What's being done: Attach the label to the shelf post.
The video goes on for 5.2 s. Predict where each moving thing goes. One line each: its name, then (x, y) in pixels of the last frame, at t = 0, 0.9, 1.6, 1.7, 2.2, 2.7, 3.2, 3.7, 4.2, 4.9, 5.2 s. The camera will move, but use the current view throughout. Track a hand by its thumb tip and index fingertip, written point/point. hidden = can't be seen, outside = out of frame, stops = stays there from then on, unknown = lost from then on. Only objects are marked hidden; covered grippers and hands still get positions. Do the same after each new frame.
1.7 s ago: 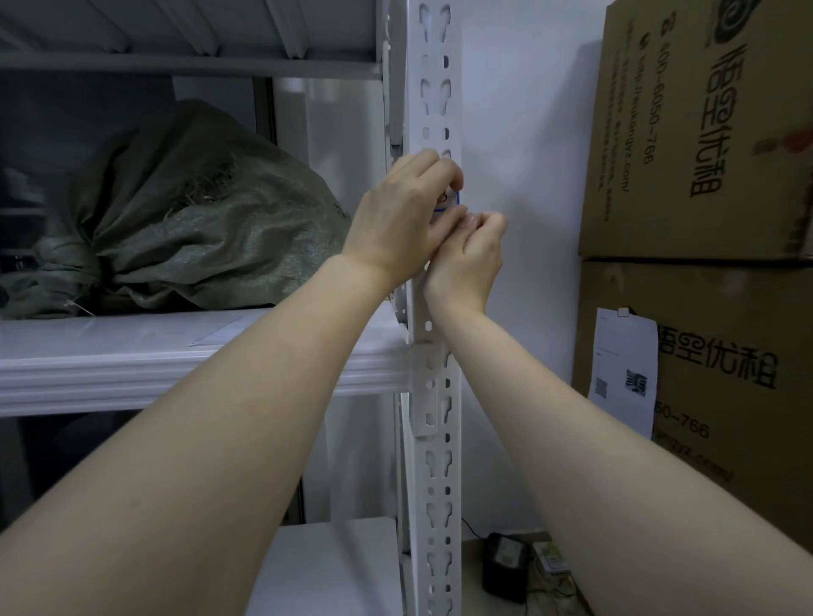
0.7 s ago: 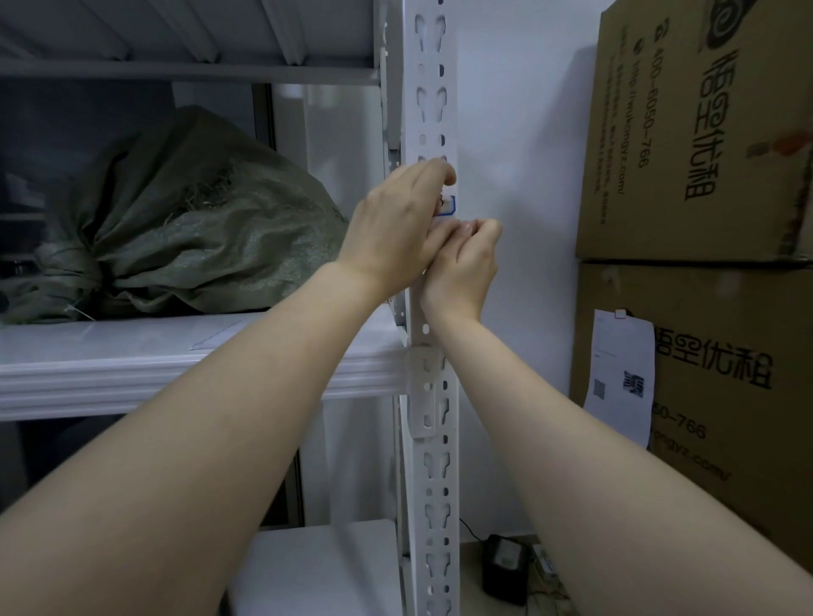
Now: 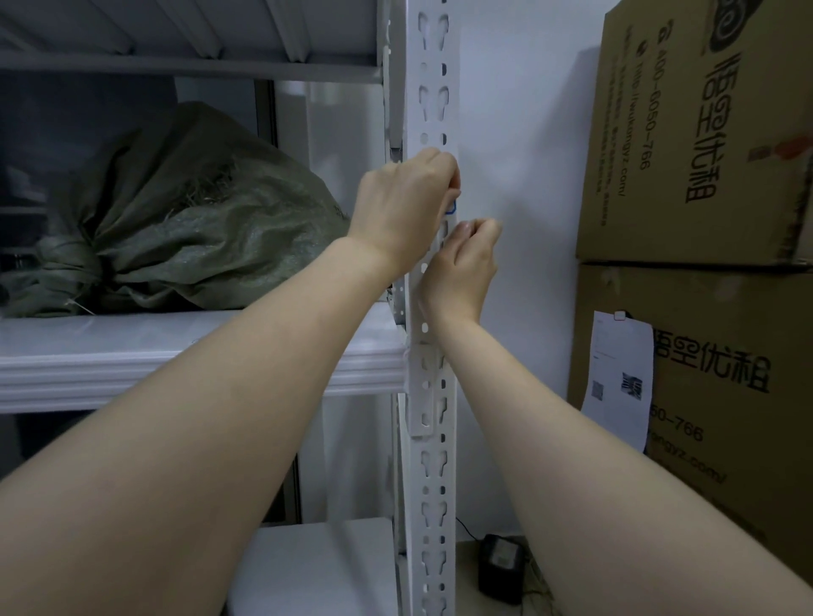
left hand: (452, 179)/(446, 183) (444, 188)/(444, 192) (447, 194)/(442, 192) (446, 191)/(443, 191) (444, 192)/(440, 197) (443, 203)/(446, 196) (447, 193)/(444, 194) (442, 206)/(439, 199) (447, 207)/(446, 191) (448, 203)/(442, 204) (441, 211)/(436, 213)

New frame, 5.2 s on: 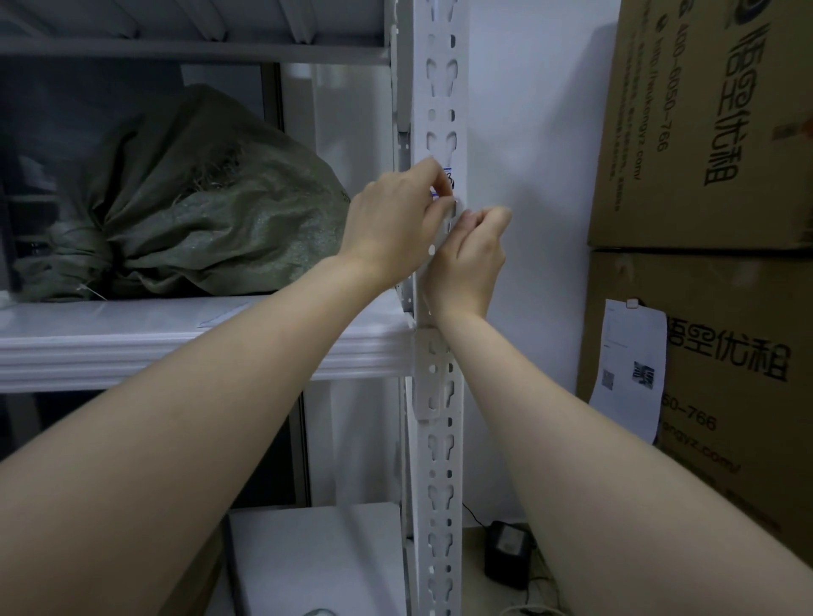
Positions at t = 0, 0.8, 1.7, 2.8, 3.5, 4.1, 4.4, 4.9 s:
left hand: (449, 191)/(444, 193) (431, 199)/(428, 205) (426, 169)/(416, 183) (411, 190)/(401, 196) (411, 175)/(407, 179) (415, 170)/(414, 174) (430, 183)/(418, 189) (432, 182)/(432, 199)
right hand: (476, 212)/(470, 227) (447, 192)/(447, 199) (426, 173)/(411, 184) (431, 203)/(423, 198) (454, 161)/(454, 166) (455, 170)/(459, 174) (459, 179)/(463, 186) (450, 167)/(457, 166)

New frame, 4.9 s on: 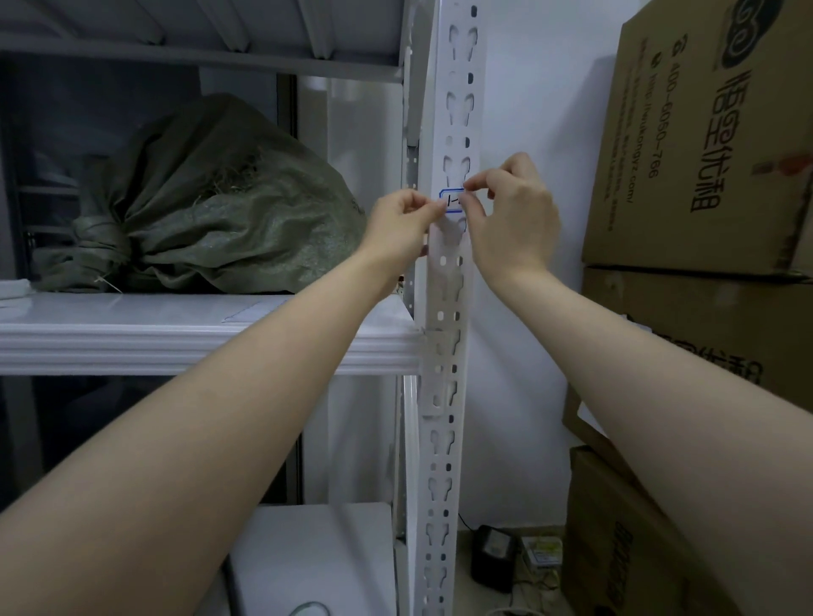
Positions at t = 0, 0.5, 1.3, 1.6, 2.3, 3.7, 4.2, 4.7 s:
left hand: (446, 200)/(445, 215) (429, 217)/(442, 214) (435, 204)/(435, 218) (440, 203)/(437, 219) (436, 200)/(434, 225) (429, 204)/(423, 225) stops
right hand: (463, 188)/(469, 187) (470, 185)/(469, 186) (448, 201)/(463, 194) (460, 207)/(467, 218) (452, 210)/(464, 217) (453, 201)/(466, 198) (453, 202)/(462, 201) (463, 201)/(475, 202)

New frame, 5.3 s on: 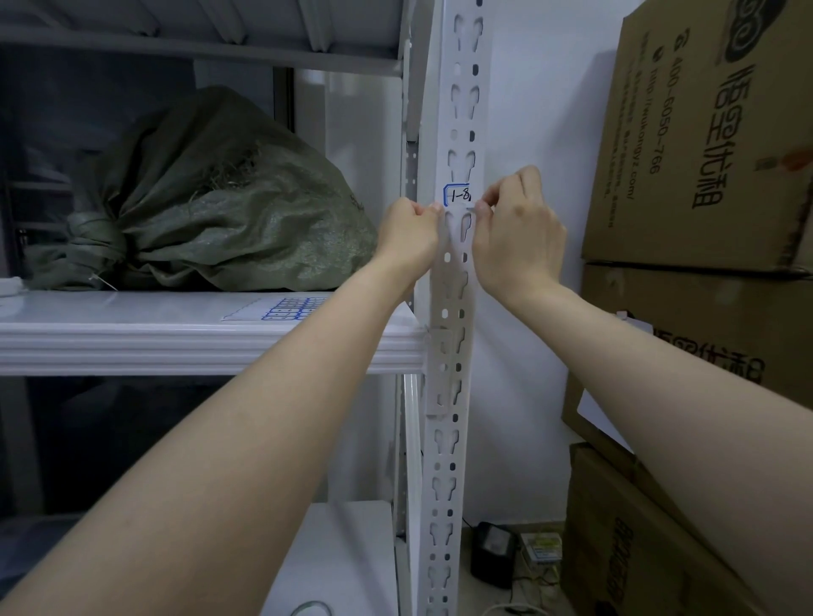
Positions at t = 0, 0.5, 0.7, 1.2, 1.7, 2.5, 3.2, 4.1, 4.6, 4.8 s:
left hand: (432, 200)/(430, 221) (462, 213)/(452, 222) (442, 213)/(449, 228) (401, 205)/(430, 227) (423, 223)/(431, 224) (432, 220)/(427, 221) (440, 186)/(439, 179) (446, 187)/(450, 186) (445, 197)/(457, 197) (443, 199)/(457, 199)
right hand: (483, 199)/(490, 204) (481, 202)/(484, 208) (462, 215)/(466, 222) (425, 216)/(433, 226) (438, 206)/(435, 216) (432, 218)/(433, 231) (481, 181)/(487, 180) (471, 183)/(475, 194) stops

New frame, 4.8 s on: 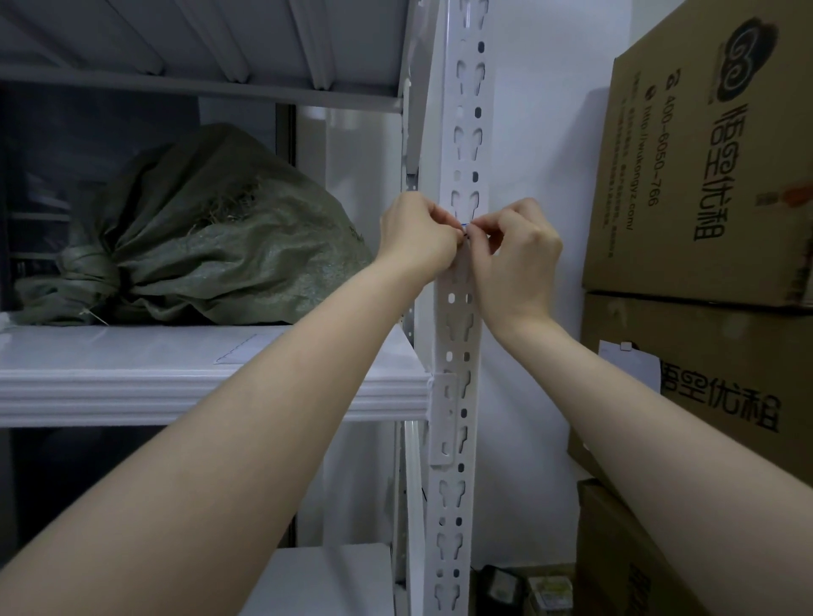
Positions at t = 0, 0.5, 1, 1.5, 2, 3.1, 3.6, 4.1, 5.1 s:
left hand: (447, 238)/(461, 239) (452, 238)/(459, 238) (449, 237)/(460, 241) (448, 238)/(460, 241) (450, 237)/(460, 241) (452, 235)/(457, 237) (455, 236)/(457, 237) (447, 243)/(464, 251) (436, 248)/(434, 235)
right hand: (475, 227)/(472, 232) (477, 235)/(475, 240) (475, 224)/(471, 229) (480, 226)/(484, 220) (468, 220)/(467, 222) (473, 231)/(470, 233) (471, 232)/(470, 236) (469, 221)/(471, 217) (452, 223)/(491, 197)

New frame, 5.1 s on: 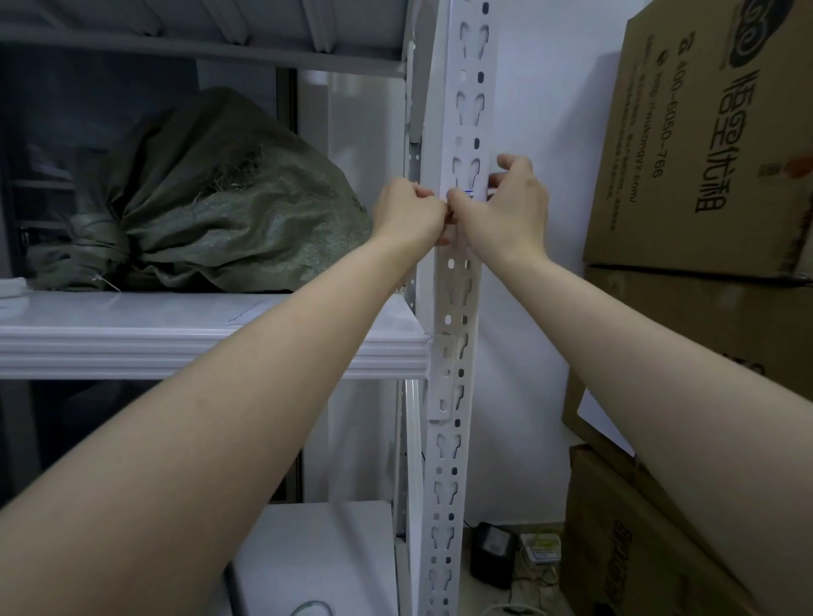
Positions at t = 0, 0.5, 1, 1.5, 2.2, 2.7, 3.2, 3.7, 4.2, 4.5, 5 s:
left hand: (437, 215)/(435, 202) (428, 199)/(428, 194) (426, 182)/(442, 186) (429, 178)/(441, 183) (449, 198)/(451, 199) (450, 195)/(451, 192) (447, 189)/(452, 192) (452, 193)/(448, 182) (459, 209)/(457, 210) (451, 194)/(452, 185) (449, 213)/(450, 216)
right hand: (453, 190)/(492, 164) (449, 188)/(462, 199) (448, 201)/(450, 191) (510, 185)/(502, 188) (506, 216)/(495, 216) stops

